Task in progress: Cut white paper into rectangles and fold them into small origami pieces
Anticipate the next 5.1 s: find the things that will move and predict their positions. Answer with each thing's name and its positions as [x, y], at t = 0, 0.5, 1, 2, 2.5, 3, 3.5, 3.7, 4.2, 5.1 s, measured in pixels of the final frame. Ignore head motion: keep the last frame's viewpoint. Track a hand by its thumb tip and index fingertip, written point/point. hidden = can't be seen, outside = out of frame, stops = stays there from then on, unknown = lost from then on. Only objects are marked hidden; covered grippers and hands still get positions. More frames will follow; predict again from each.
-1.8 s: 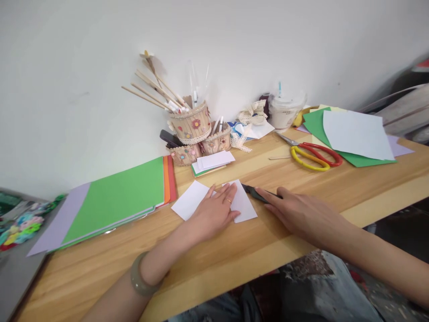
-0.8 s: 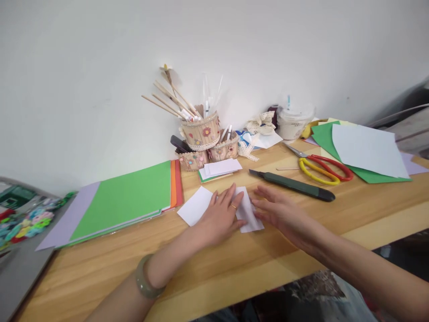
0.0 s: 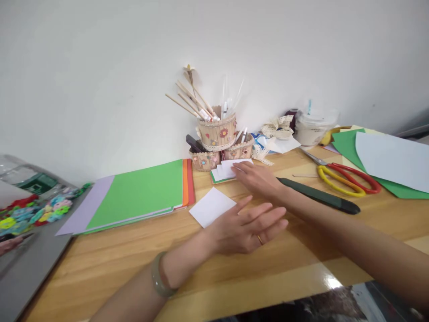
white paper square: [211, 207] [209, 210] [218, 209] [280, 230] [279, 222] [284, 228] [279, 225] stops
left hand: [265, 234]/[285, 224] [269, 248]/[279, 242] [270, 257]/[278, 250] [279, 258]/[268, 251] [275, 251]/[267, 249] [263, 228]/[263, 243] [256, 222]/[258, 225] [255, 223]/[255, 221] [255, 222]/[253, 222] [254, 226]/[250, 224]
right hand: [240, 175]/[231, 170] [234, 223]/[229, 214] [228, 204]/[231, 212] [307, 253]/[291, 241] [309, 249]/[293, 246] [302, 226]/[295, 211] [296, 218]/[294, 207] [295, 220]/[297, 217] [294, 218]/[298, 225] [290, 216]/[301, 227]

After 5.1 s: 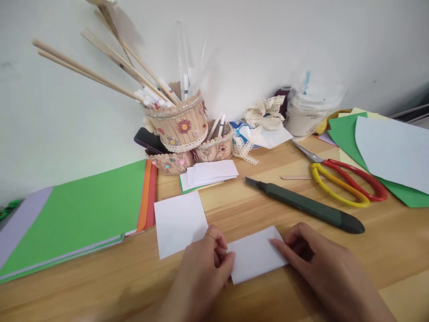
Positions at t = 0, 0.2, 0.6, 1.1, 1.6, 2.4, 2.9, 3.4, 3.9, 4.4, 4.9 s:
dark green craft knife: [304, 204] [304, 204] [304, 204] [304, 204] [304, 204] [304, 204] [304, 204] [304, 204] [304, 204] [298, 202] [324, 293]
white paper square: [257, 254] [256, 255] [257, 258] [256, 258] [256, 258] [256, 257] [259, 254] [256, 255] [256, 269] [253, 258] [237, 249]
left hand: [228, 253]/[223, 251] [229, 255]/[223, 254] [231, 257]/[225, 262] [228, 257]/[223, 260] [228, 255]/[223, 258] [227, 257]/[231, 264] [240, 274]/[271, 275] [221, 286]/[250, 286] [197, 295]/[239, 307] [213, 268]/[251, 270] [227, 251]/[235, 235]
right hand: [275, 237]/[288, 251] [274, 238]/[286, 250] [276, 240]/[287, 252] [276, 239]/[286, 252] [276, 240]/[287, 252] [277, 240]/[286, 251] [292, 264]/[282, 252] [313, 303]/[277, 271] [333, 303]/[297, 264] [300, 213]/[292, 193] outside/[330, 286]

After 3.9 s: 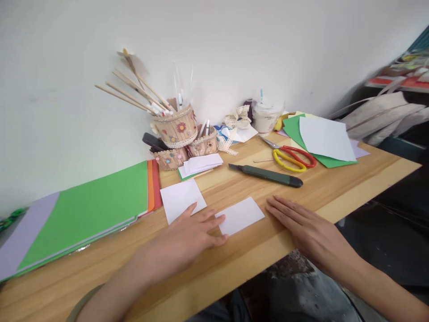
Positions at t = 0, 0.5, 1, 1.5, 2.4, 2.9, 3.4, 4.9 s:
dark green craft knife: [266, 174] [264, 173] [277, 215] [289, 236] [283, 242] [287, 236] [262, 212] [250, 173]
white paper square: [240, 216] [238, 212] [228, 211] [227, 211] [229, 216] [230, 216] [231, 215] [230, 208]
left hand: [202, 240]/[231, 241] [211, 224]/[238, 220] [221, 214]/[225, 203] [221, 215]/[229, 203] [229, 223]/[223, 201] [228, 224]/[223, 199] [228, 223]/[222, 201] [208, 209]/[209, 201]
right hand: [285, 224]/[264, 208] [266, 179]/[261, 168] [319, 231]/[278, 209] [339, 247]/[284, 232] [329, 259]/[276, 239] [329, 252]/[280, 233] [299, 227]/[261, 210] [245, 193]/[233, 192]

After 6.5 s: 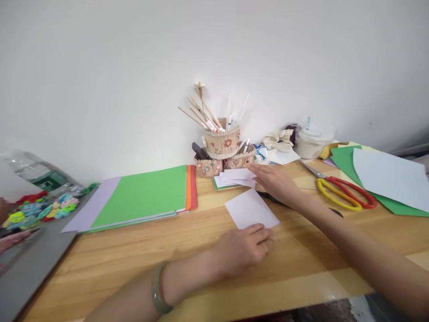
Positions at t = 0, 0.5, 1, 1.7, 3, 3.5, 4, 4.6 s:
white paper square: [251, 213] [258, 220] [266, 245] [259, 218] [255, 219] [256, 223] [256, 226] [263, 221]
left hand: [263, 249]/[271, 242] [262, 244]/[258, 229] [274, 254]/[263, 240] [257, 222]/[257, 226] [239, 217]/[239, 212] [238, 219]/[242, 220] [239, 221]/[241, 224] [243, 217]/[244, 210]
right hand: [255, 176]/[247, 169] [301, 203]/[295, 191] [302, 258]/[272, 235] [280, 218]/[273, 223] [268, 208]/[265, 207] [271, 213]/[271, 210] [270, 212]/[271, 212] [275, 207]/[282, 212]

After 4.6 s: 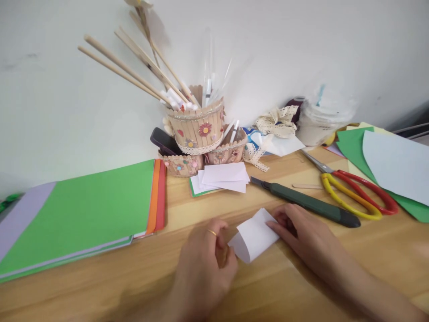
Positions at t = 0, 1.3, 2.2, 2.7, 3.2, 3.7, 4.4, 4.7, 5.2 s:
white paper square: [255, 235] [253, 238] [252, 237] [253, 236] [256, 239] [249, 243] [231, 210] stops
left hand: [227, 242]/[230, 231] [242, 275]/[248, 257] [241, 272]/[246, 255] [243, 273]/[245, 258] [238, 254]/[244, 254] [230, 244]/[234, 239] [215, 211]/[205, 207] [214, 211]/[207, 208] [210, 209]/[206, 208]
right hand: [271, 220]/[279, 225] [268, 218]/[276, 226] [268, 219]/[275, 227] [270, 219]/[276, 227] [271, 219]/[267, 215] [270, 222]/[261, 216] [249, 196]/[250, 205] stops

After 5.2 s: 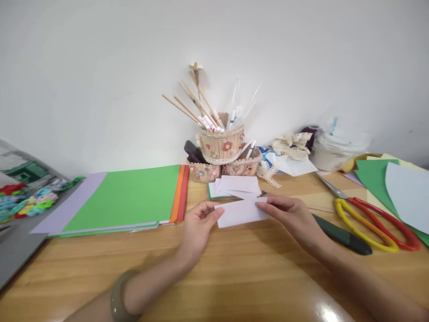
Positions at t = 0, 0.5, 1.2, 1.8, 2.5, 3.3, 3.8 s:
white paper square: [241, 212] [242, 212] [243, 214] [242, 214] [242, 226] [240, 227] [239, 227]
left hand: [225, 208]/[221, 208] [225, 209]/[220, 208] [223, 209]/[219, 209] [223, 209]/[220, 208] [229, 240]/[232, 248] [226, 241]/[234, 236] [217, 242]/[225, 238]
right hand: [256, 203]/[257, 213] [259, 204]/[256, 212] [260, 206]/[255, 209] [263, 204]/[258, 207] [265, 225]/[270, 239] [255, 228]/[241, 225] [261, 228]/[245, 217]

